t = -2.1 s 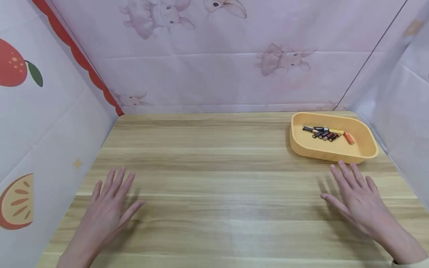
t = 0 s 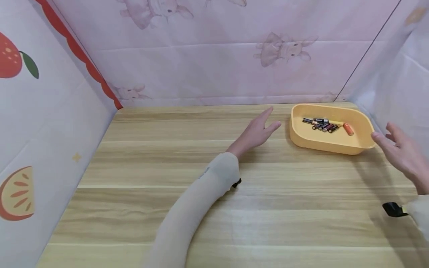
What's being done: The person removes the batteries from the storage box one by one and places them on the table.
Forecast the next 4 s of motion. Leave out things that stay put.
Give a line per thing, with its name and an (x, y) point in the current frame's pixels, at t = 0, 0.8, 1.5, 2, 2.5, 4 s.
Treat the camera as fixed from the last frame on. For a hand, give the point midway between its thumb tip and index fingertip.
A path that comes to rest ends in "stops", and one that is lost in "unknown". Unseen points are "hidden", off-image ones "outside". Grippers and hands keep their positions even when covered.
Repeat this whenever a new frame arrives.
yellow plastic storage box: (332, 129) (332, 129) (330, 129) (325, 131) (316, 135) (285, 152)
left hand: (274, 113) (290, 122) (292, 123) (288, 125) (278, 130) (245, 153)
right hand: (380, 127) (363, 135) (361, 137) (356, 140) (347, 145) (316, 162)

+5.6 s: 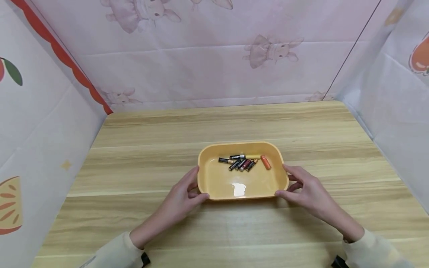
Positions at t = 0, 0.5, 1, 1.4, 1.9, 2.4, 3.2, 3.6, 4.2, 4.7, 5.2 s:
yellow plastic storage box: (243, 171) (226, 175) (210, 180) (197, 186) (186, 192) (181, 195) stops
black and gold battery: (251, 165) (251, 165) (251, 165) (251, 165) (251, 165) (251, 165) (251, 165) (251, 165) (251, 165) (202, 191) (201, 192)
left hand: (201, 179) (186, 185) (169, 190) (156, 194) (144, 203) (138, 207) stops
right hand: (274, 180) (259, 184) (242, 188) (231, 195) (223, 200) (221, 202) (210, 185) (197, 186) (197, 188) (199, 186) (200, 186)

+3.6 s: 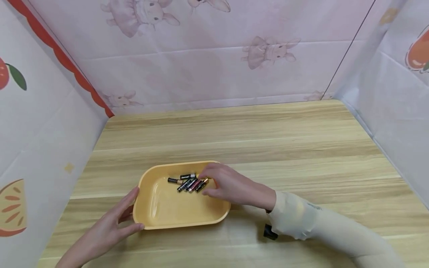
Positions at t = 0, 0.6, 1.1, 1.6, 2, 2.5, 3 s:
black and gold battery: (202, 185) (202, 185) (200, 188) (200, 189) (196, 184) (202, 162) (229, 143)
right hand: (197, 186) (198, 188) (199, 186) (201, 186) (194, 186) (201, 167) (224, 143)

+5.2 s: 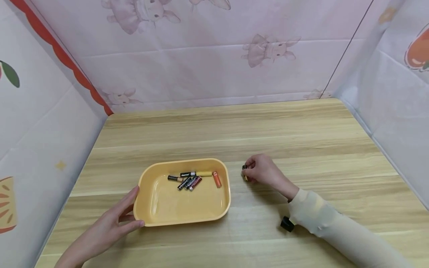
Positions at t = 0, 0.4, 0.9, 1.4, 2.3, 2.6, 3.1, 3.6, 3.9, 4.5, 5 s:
dark red battery: (196, 183) (196, 183) (196, 183) (196, 183) (196, 183) (196, 183) (195, 187) (190, 184) (189, 168) (206, 139) (230, 128)
right hand: (240, 171) (240, 171) (240, 171) (242, 162) (193, 172) (196, 183) (198, 186) (189, 187) (189, 174) (204, 146) (228, 136)

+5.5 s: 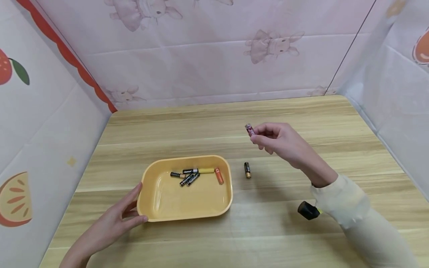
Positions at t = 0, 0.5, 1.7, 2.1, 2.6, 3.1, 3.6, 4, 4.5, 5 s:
dark red battery: (251, 132) (259, 138) (261, 158) (257, 169) stops
right hand: (248, 140) (256, 145) (256, 158) (252, 167) (250, 167) (249, 168) (251, 166) (252, 165) (246, 150) (208, 146)

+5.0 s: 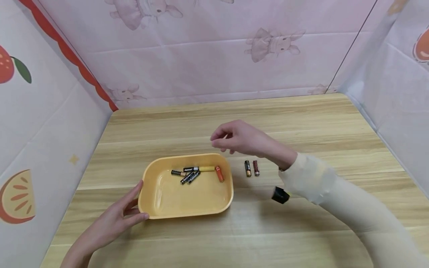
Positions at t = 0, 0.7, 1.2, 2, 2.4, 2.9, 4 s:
black battery: (194, 177) (194, 177) (192, 181) (188, 173) (190, 157) (217, 131) (268, 134)
right hand: (209, 145) (188, 178) (195, 180) (186, 177) (188, 160) (214, 133) (263, 136)

